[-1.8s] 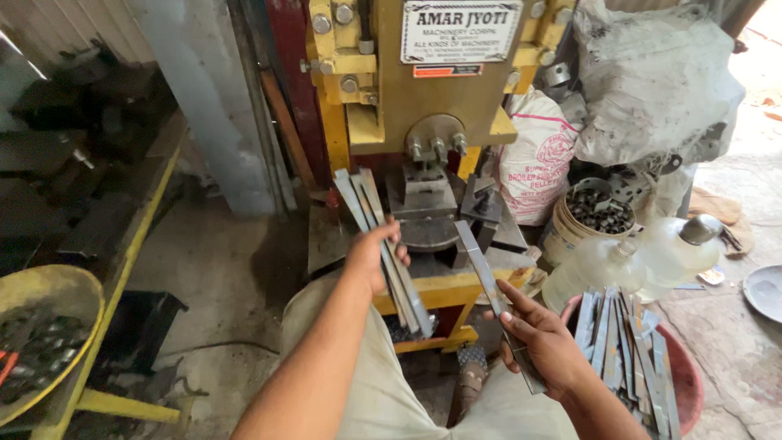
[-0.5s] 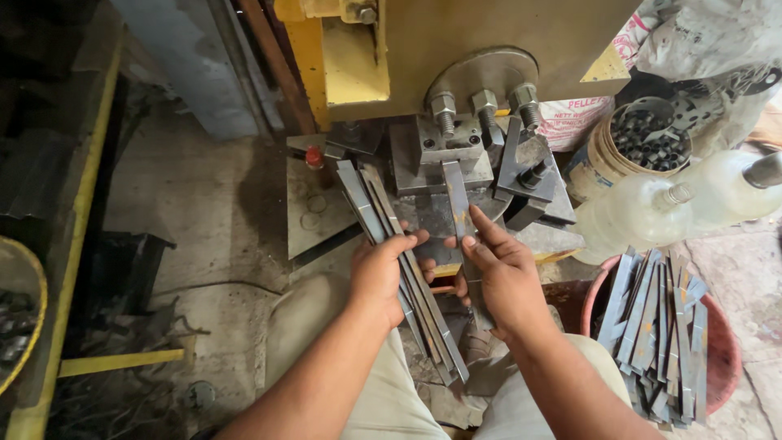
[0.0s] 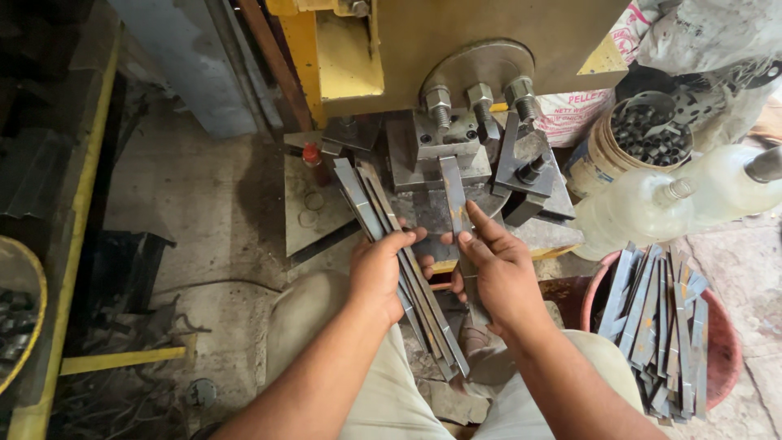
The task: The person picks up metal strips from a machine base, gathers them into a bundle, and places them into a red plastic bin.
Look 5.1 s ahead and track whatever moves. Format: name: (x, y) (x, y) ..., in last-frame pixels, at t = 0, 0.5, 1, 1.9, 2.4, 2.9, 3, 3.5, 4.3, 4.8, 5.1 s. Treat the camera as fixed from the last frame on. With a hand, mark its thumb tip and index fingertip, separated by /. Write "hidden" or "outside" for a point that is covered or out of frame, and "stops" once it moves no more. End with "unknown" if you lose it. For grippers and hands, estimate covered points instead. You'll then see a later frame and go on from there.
bundle of metal strips: (398, 268) (398, 268) (395, 264) (394, 266) (397, 267) (399, 267) (399, 267) (400, 268) (411, 267) stops
rust-spotted grey metal strip: (463, 240) (463, 239) (464, 239) (480, 262) (473, 248) (459, 242) (459, 242) (461, 243) (470, 263) hidden hidden
left hand: (408, 234)/(403, 222) (406, 234)/(399, 222) (403, 233)/(396, 220) (405, 232)/(394, 222) (407, 235)/(395, 223) (409, 234)/(398, 222) (410, 233)/(399, 222) (413, 234)/(399, 223) (415, 242)/(415, 233) (417, 245)/(421, 231) (416, 248)/(422, 231)
right hand: (464, 235)/(467, 203) (466, 232)/(467, 200) (480, 235)/(483, 181) (482, 274)/(476, 245) (470, 245)/(469, 214) (454, 227)/(452, 196) (456, 227)/(454, 196) (455, 225)/(450, 194) (466, 258)/(449, 255) (757, 369)/(749, 348) (546, 300)/(539, 272)

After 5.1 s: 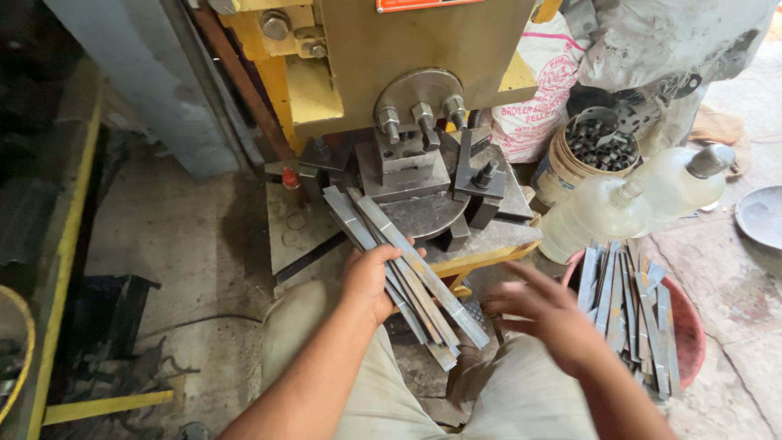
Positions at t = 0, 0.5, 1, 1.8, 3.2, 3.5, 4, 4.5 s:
rust-spotted grey metal strip: (423, 271) (451, 254) (434, 246) (428, 241) (446, 246) (452, 249) (431, 242) (431, 241)
right hand: (515, 289)/(508, 267) (461, 272)/(447, 255) (430, 243)/(424, 219) (424, 233)/(420, 212) (442, 262)/(432, 244) (446, 246)/(431, 236) (419, 217)/(404, 212) (420, 217)/(406, 210)

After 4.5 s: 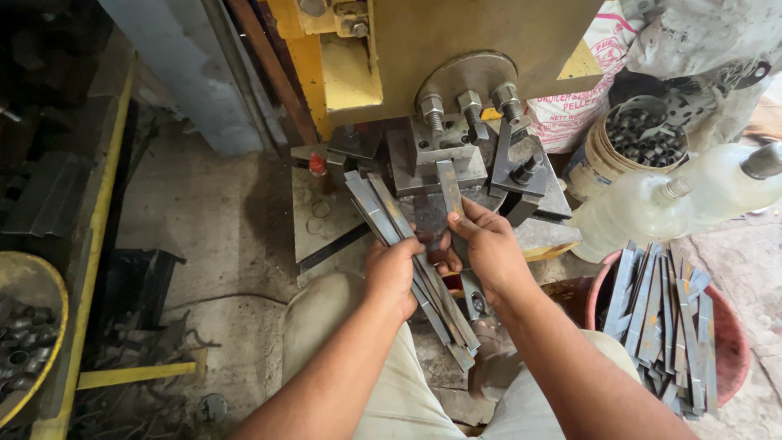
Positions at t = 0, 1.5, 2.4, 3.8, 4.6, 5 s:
rust-spotted grey metal strip: (461, 238) (661, 319) hidden hidden hidden hidden
brown metal strip: hidden hidden (431, 265) (426, 260) (420, 256) (415, 256)
left hand: (420, 243)/(415, 225) (424, 246)/(417, 224) (435, 255)/(436, 231) (429, 248)/(422, 226) (420, 244)/(412, 225) (416, 241)/(413, 227)
right hand: (451, 213)/(435, 204) (654, 320)/(655, 298) (468, 270)/(469, 242) (451, 222)/(442, 196) (459, 221)/(432, 189) (467, 274)/(483, 272)

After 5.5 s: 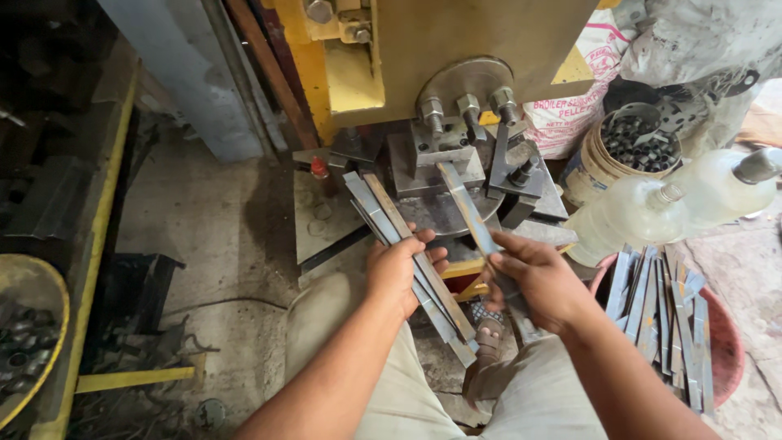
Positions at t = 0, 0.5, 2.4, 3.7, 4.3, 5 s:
bundle of metal strips: (411, 265) (412, 266) (423, 277) (423, 273) (424, 272) (418, 268)
rust-spotted blue-grey metal strip: (486, 248) (465, 241) hidden hidden hidden hidden
brown metal strip: (419, 255) (421, 258) (445, 261) (468, 245) stops
left hand: (420, 245)/(410, 227) (421, 243)/(414, 227) (428, 255)/(428, 236) (430, 256)/(426, 228) (431, 255)/(427, 226) (425, 253)/(420, 225)
right hand: (496, 253)/(484, 231) (464, 230)/(456, 198) unknown

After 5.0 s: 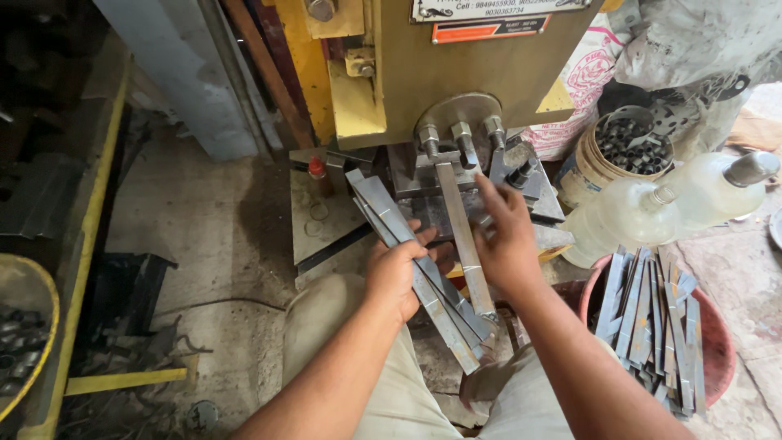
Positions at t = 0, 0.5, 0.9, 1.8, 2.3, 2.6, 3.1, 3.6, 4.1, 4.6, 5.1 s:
brown metal strip: (464, 240) (465, 299) (485, 251) (461, 239) (462, 239) (463, 239) (527, 285) hidden hidden hidden hidden
blue-grey metal strip: hidden hidden hidden hidden hidden hidden (431, 254) (435, 255) (450, 250) (466, 246) (461, 241)
right hand: (478, 219)/(482, 178) (458, 287)/(454, 272) (488, 263)/(471, 249) (456, 224)/(444, 200) (459, 224)/(448, 197) (466, 213)/(451, 196) (538, 276)/(524, 266) unknown

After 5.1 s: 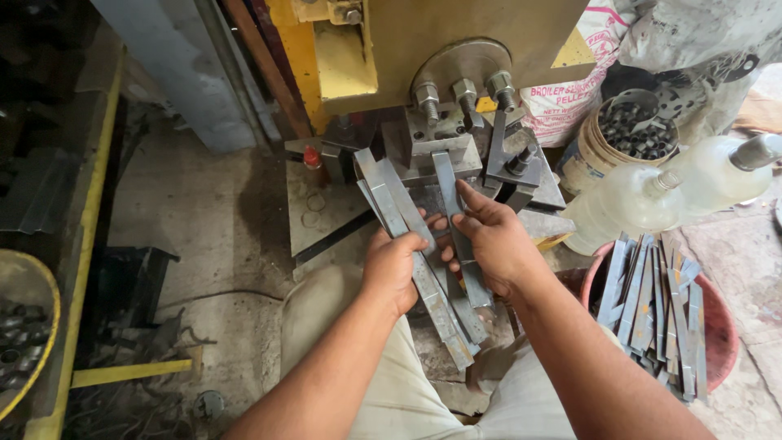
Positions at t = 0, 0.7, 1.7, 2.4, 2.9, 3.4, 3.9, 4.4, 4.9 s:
blue-grey metal strip: (461, 230) (462, 229) (479, 239) (466, 237) (461, 231) (463, 230) (464, 231) outside hidden
dark grey metal strip: (429, 248) (429, 248) hidden hidden (432, 251) (434, 249) (432, 252) (441, 246) (455, 254)
left hand: (424, 239)/(424, 211) (423, 239)/(423, 213) (418, 240)/(411, 212) (419, 241)/(414, 211) (431, 244)/(429, 215) (432, 240)/(435, 217) (430, 238)/(437, 212) (431, 242)/(433, 226) (434, 254)/(444, 226)
right hand: (454, 215)/(456, 180) (461, 213)/(460, 181) (472, 263)/(467, 252) (461, 229)/(465, 194) (453, 217)/(458, 180) (457, 212)/(457, 180) (465, 198)/(448, 195) (746, 330)/(765, 311) (461, 268)/(466, 232)

